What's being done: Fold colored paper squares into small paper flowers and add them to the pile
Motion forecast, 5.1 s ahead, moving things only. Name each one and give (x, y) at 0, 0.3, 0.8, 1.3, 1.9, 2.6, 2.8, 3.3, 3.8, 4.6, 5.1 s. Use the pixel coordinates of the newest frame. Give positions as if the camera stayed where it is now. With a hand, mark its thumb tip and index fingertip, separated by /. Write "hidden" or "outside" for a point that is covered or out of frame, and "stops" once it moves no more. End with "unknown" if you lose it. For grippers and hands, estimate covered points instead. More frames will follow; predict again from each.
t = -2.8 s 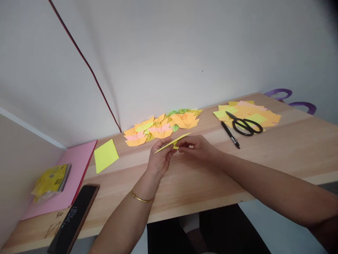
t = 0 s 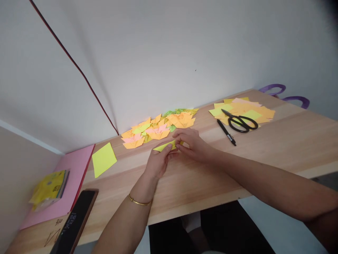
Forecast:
left hand: (173, 145)/(174, 142) (174, 146)/(174, 145) (171, 144)/(173, 143) (173, 146)/(174, 144) (175, 148)/(175, 145) (174, 148)/(174, 147) (176, 150)/(173, 142) (176, 150)/(175, 145) (177, 150)/(175, 148) (170, 143)/(175, 147) (182, 154)/(180, 151)

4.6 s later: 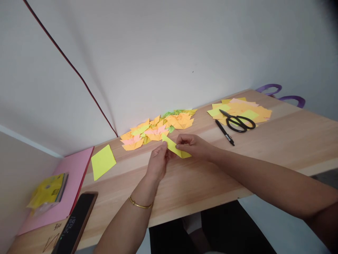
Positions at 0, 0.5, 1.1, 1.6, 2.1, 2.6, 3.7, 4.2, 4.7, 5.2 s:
left hand: (169, 144)/(174, 148) (181, 155)/(179, 151) (174, 148)/(176, 152) (163, 143)/(168, 149) (174, 149)/(173, 151) (176, 150)/(176, 153) (177, 158)/(176, 162) (178, 151)/(177, 153) (172, 147)/(171, 147) (175, 150)/(174, 148)

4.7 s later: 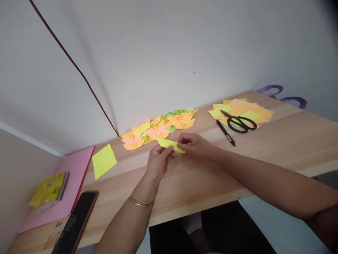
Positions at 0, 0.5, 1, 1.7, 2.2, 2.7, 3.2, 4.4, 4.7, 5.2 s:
folded yellow paper: (171, 145) (173, 146) (172, 142) (168, 142) (171, 142) (176, 136) (171, 144) (173, 150) (173, 151) (174, 147)
left hand: (173, 147)/(172, 146) (176, 149)/(175, 148) (170, 145)/(169, 144) (171, 146)/(169, 147) (174, 147)/(171, 147) (161, 144)/(159, 146) (174, 148)/(172, 149) (175, 148)/(174, 150) (173, 148)/(172, 149) (175, 149)/(174, 147)
right hand: (179, 146)/(181, 148) (180, 147)/(180, 149) (175, 149)/(171, 146) (182, 145)/(182, 146) (176, 149)/(174, 150) (180, 141)/(188, 146) (179, 149)/(176, 149) (179, 148)/(181, 150) stops

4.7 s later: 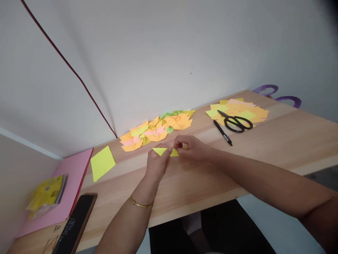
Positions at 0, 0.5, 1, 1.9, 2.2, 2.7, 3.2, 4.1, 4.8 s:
folded yellow paper: (172, 152) (172, 148) (173, 148) (169, 145) (169, 146) (168, 145) (171, 147) (172, 150) (172, 150)
left hand: (171, 149)/(170, 150) (173, 150)/(172, 148) (176, 152)/(176, 150) (173, 149)/(171, 143) (173, 148)/(171, 141) (174, 148)/(170, 144) (175, 151)/(174, 147) stops
right hand: (180, 150)/(178, 151) (177, 149)/(180, 151) (176, 148)/(179, 150) (177, 146)/(178, 148) (175, 151)/(176, 151) (174, 150)/(171, 149) (176, 146)/(177, 147) stops

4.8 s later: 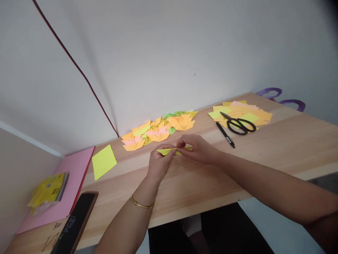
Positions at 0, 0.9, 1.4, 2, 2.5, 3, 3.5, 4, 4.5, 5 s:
folded yellow paper: (174, 150) (172, 151) (174, 150) (174, 149) (175, 147) (178, 158) stops
left hand: (176, 150)/(174, 149) (176, 151)/(175, 150) (174, 148)/(173, 150) (181, 155)/(180, 151) (175, 151)/(175, 151) (164, 146)/(164, 145) (176, 161)/(181, 164) (173, 170)/(180, 170) (176, 165)/(179, 169) (176, 166)/(173, 164)
right hand: (179, 150)/(179, 150) (180, 151)/(181, 153) (179, 149)/(182, 152) (179, 149)/(182, 150) (180, 146)/(184, 149) (184, 153)/(187, 156) (185, 159)/(185, 161) (188, 161)/(195, 162) (188, 161)/(186, 155) (185, 160)/(182, 160)

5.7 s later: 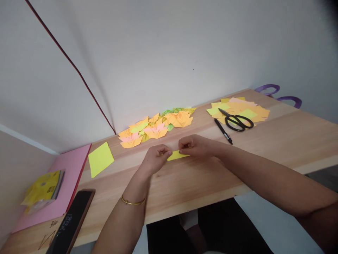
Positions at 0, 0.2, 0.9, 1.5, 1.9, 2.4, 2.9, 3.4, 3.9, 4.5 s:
folded yellow paper: (175, 155) (175, 145) (176, 148) (178, 150) (177, 148) (176, 147) (177, 145) (173, 145) (177, 156) (179, 156)
left hand: (173, 152)/(171, 156) (168, 146)/(167, 144) (174, 149)/(172, 153) (171, 146)/(170, 150) (178, 151)/(177, 154) (174, 147)/(173, 151) (171, 145)/(172, 148) (176, 149)/(174, 150) (173, 150)/(176, 150) (176, 159)/(180, 162)
right hand: (184, 152)/(185, 154) (182, 144)/(185, 146) (181, 149)/(184, 150) (181, 147)/(184, 150) (178, 146)/(182, 149) (177, 145)/(183, 148) (178, 143)/(183, 147) (178, 144)/(181, 148) (181, 151)/(187, 155) (185, 157)/(186, 158)

